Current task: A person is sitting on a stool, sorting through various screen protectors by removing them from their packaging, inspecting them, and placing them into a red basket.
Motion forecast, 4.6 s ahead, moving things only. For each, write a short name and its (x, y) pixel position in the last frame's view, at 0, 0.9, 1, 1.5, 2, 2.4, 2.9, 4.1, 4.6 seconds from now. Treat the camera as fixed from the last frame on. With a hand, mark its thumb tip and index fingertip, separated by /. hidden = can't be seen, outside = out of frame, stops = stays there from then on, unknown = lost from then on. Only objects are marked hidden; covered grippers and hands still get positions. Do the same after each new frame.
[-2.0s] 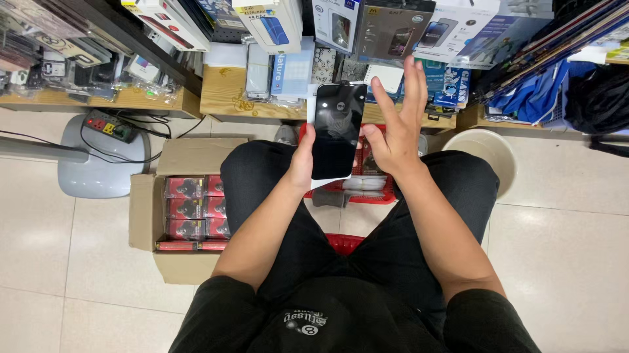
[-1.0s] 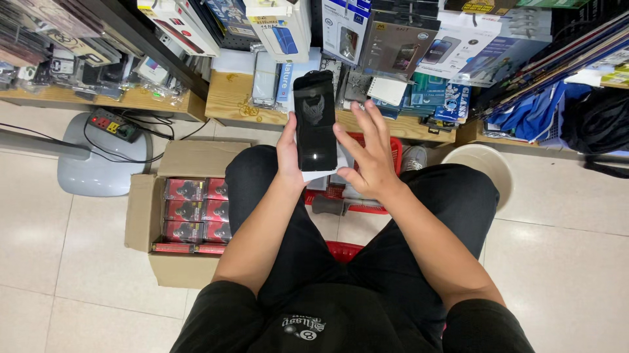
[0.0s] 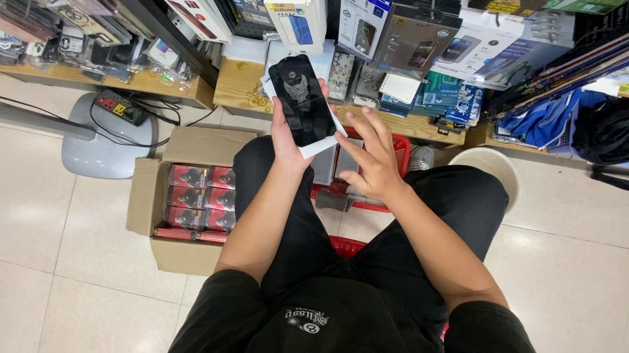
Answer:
black glass screen protector: (302, 100) (308, 102) (308, 103) (316, 105) stops
white paper sleeve: (316, 146) (319, 142) (317, 140) (316, 131) (315, 131) (320, 138) (323, 143) (324, 149) (324, 148)
left hand: (276, 93)/(313, 79) (282, 93)/(320, 88) (280, 91)/(318, 86) (297, 95)/(321, 91) (305, 100)/(321, 93) (300, 98)/(328, 92) (294, 98)/(330, 94) (294, 103)/(333, 94) (289, 100)/(332, 92)
right hand: (339, 177)/(334, 134) (345, 168)/(344, 126) (345, 167)/(344, 125) (342, 179)/(336, 134) (344, 181)/(334, 147) (346, 150)/(345, 139) (356, 154)/(352, 131) (360, 174)/(348, 141) (364, 169)/(355, 135)

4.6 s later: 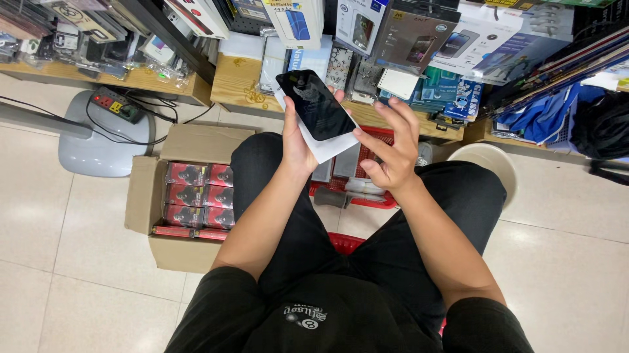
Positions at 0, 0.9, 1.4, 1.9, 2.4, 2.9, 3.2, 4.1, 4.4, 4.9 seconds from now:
black glass screen protector: (316, 104) (320, 105) (337, 109) (353, 118) (376, 120) (386, 128) (392, 134) (414, 123) (424, 126) (420, 132)
white paper sleeve: (322, 145) (313, 125) (325, 117) (347, 128) (362, 125) (369, 132) (371, 137) (344, 126) (329, 119) (343, 131)
left hand: (286, 96)/(330, 89) (308, 100)/(314, 88) (340, 119)/(322, 89) (367, 151)/(349, 95) (381, 161)/(364, 98) (382, 171)/(368, 103) (380, 176)/(370, 109) (356, 133)/(339, 94) (340, 120)/(318, 95) (339, 125)/(344, 106)
right hand: (362, 166)/(353, 132) (351, 178)/(342, 148) (356, 170)/(344, 141) (374, 167)/(359, 134) (391, 133)/(390, 95) (426, 125)/(395, 96) (440, 108)/(390, 92) (465, 95)/(430, 63) (474, 94)/(436, 62) (469, 103)/(436, 72)

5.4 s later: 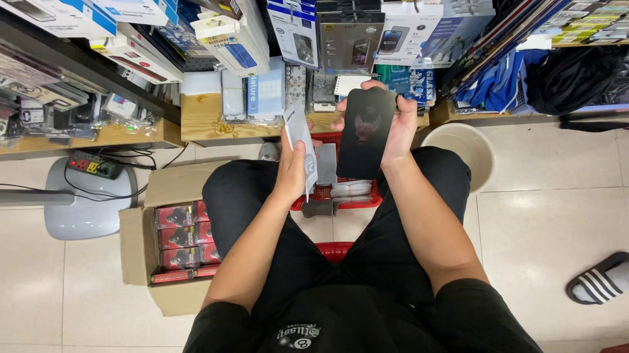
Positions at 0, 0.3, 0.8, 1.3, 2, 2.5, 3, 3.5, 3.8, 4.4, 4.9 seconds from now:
black glass screen protector: (366, 133) (361, 136) (358, 140) (359, 139) (355, 133) (319, 140) (320, 144) (338, 158) (376, 125) (346, 150) (385, 119)
white paper sleeve: (302, 145) (301, 143) (298, 141) (300, 143) (305, 143) (314, 150) (307, 194) (312, 182) (325, 158) (306, 157) (331, 175)
left hand: (297, 137)/(305, 119) (298, 139)/(295, 118) (294, 139)/(282, 119) (299, 139)/(291, 119) (305, 143)/(300, 119) (331, 148)/(313, 116) (297, 143)/(331, 143) (313, 147)/(350, 153) (315, 143)/(328, 138) (296, 129)/(299, 134) (334, 161)/(323, 170)
right hand: (403, 99)/(363, 84) (396, 103)/(358, 86) (389, 104)/(353, 89) (391, 104)/(351, 89) (384, 100)/(348, 82) (332, 112)/(334, 93) (353, 115)/(337, 96) (374, 128)/(335, 98) (414, 80)/(376, 68) (353, 113)/(322, 109) (428, 75)/(388, 69)

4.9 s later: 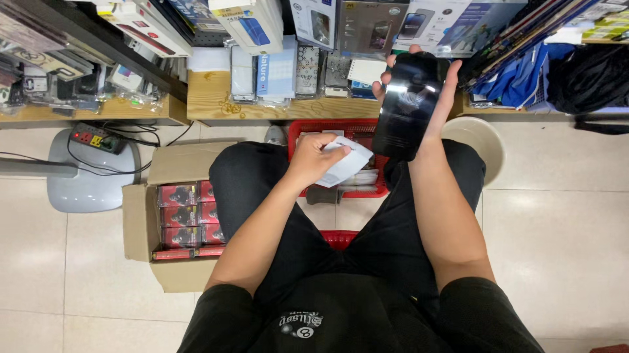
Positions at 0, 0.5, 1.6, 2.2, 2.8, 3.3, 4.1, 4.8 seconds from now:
black glass screen protector: (406, 107) (393, 110) (353, 115) (337, 119) hidden hidden hidden hidden
white paper sleeve: (344, 162) (349, 175) (342, 169) (333, 161) (334, 147) (332, 128) (311, 156) (310, 168)
left hand: (348, 148)/(335, 157) (358, 162)/(346, 167) (346, 141)/(346, 143) (335, 130)/(333, 129) (335, 135)/(323, 105) (282, 102)/(258, 86) (292, 117)/(279, 102) (297, 122)/(291, 110)
right hand: (457, 62)/(415, 53) (434, 64)/(387, 56) (379, 91)/(362, 76) (355, 115)/(337, 107) (338, 125)/(332, 110) (334, 129)/(331, 125) (313, 168)/(316, 167) (328, 167)/(348, 160)

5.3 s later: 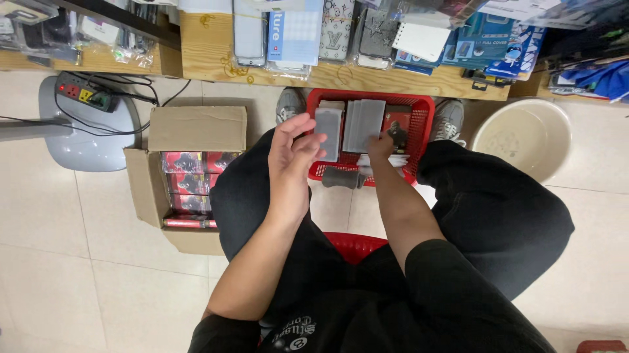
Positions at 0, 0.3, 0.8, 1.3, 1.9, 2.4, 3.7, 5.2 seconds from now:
black glass screen protector: hidden hidden hidden hidden (317, 84) (308, 102) (504, 174) (336, 170)
white paper sleeve: (369, 124) (370, 110) (378, 126) (336, 145) (330, 148) (323, 165) (370, 225) (334, 218)
left hand: (315, 144)/(306, 117) (309, 133)/(296, 105) (326, 160)/(321, 92) (267, 135)/(379, 119) (267, 145)/(377, 141) (264, 153)/(371, 151) (372, 211)/(420, 217) (301, 150)/(353, 136)
right hand: (371, 136)/(374, 136) (370, 121)/(376, 118) (387, 150)/(381, 142) (340, 194)/(342, 188) (341, 196)/(338, 194) (353, 213)/(349, 201) outside/(609, 97) (354, 221)/(342, 169)

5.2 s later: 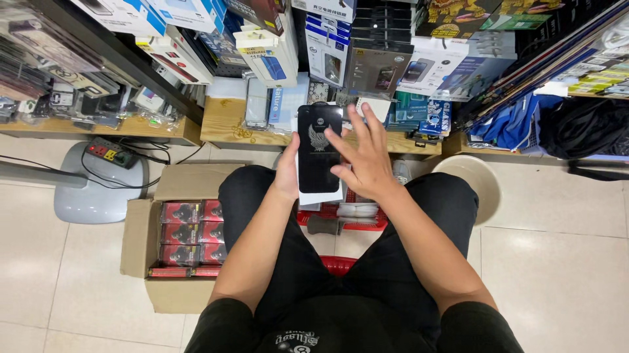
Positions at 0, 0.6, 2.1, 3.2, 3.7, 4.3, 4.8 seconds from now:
black glass screen protector: (319, 148) (330, 159) (309, 142) (337, 169) (332, 162) (326, 156) (304, 141)
white paper sleeve: (319, 197) (324, 206) (305, 193) (325, 155) (310, 145) (320, 204) (275, 123)
left hand: (297, 131)/(329, 127) (314, 148)/(339, 145) (280, 123)/(328, 120) (325, 156)/(339, 144) (316, 157)/(339, 149) (308, 142)/(339, 137) (274, 122)/(317, 120)
right hand: (332, 170)/(323, 132) (348, 164)/(345, 119) (314, 213)/(300, 183) (328, 177)/(322, 135) (353, 162)/(353, 118) (323, 184)/(318, 144) (305, 225)/(288, 195)

